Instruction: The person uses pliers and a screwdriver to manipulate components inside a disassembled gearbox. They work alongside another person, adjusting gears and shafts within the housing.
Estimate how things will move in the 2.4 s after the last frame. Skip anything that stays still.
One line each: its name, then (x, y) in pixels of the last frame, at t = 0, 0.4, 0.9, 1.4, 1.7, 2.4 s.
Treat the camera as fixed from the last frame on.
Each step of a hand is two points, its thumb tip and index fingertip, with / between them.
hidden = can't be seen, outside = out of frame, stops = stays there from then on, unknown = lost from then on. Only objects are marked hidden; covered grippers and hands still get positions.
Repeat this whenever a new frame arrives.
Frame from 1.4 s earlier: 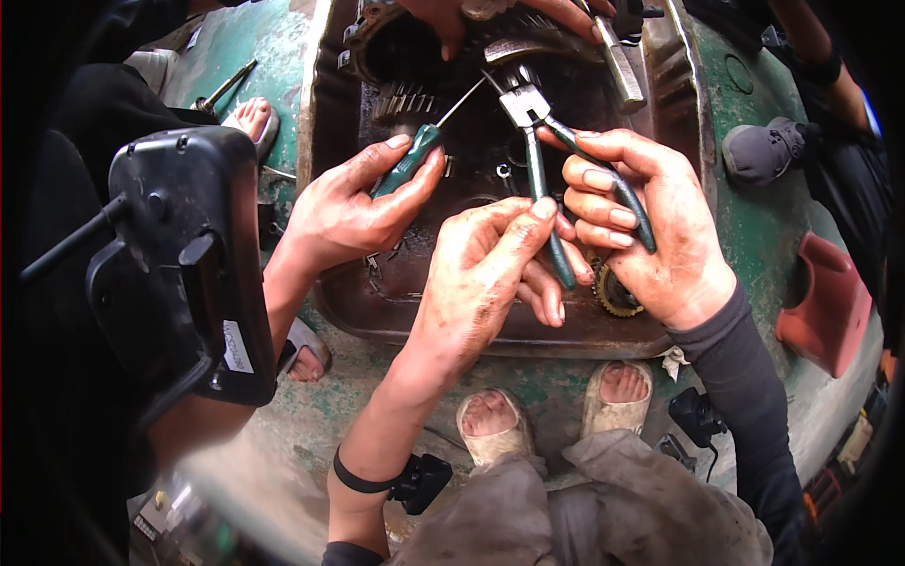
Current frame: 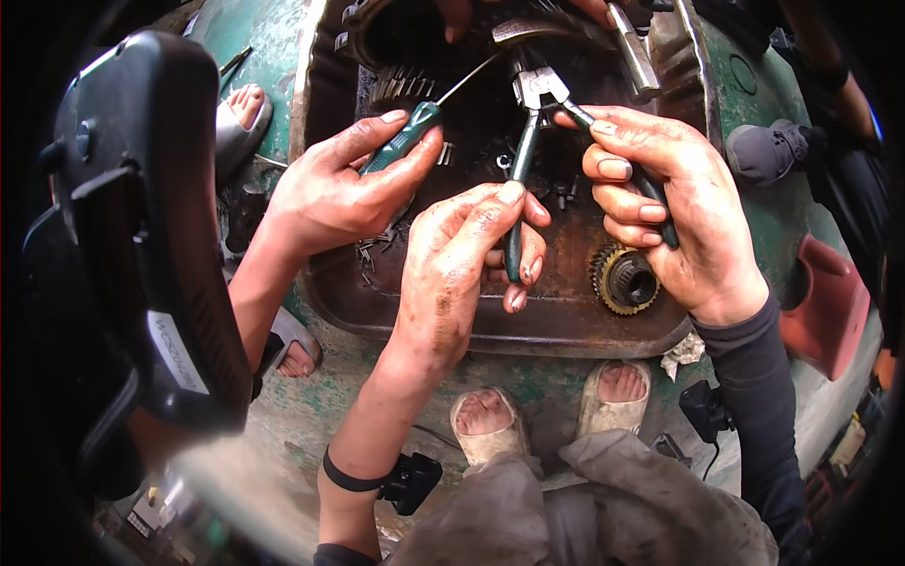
green-handled snap ring pliers: (553, 127) (552, 133) (549, 127) (553, 130) (557, 126) (598, 133)
left hand: (509, 184)/(540, 224) (517, 189)/(550, 220) (500, 189)/(540, 222) (538, 231)/(536, 280) (541, 224)/(542, 275) (522, 233)/(517, 244)
right hand: (608, 131)/(589, 136) (601, 130)/(588, 134) (612, 225)/(499, 149) (615, 238)/(505, 158) (616, 232)/(516, 154) (648, 213)/(571, 140)

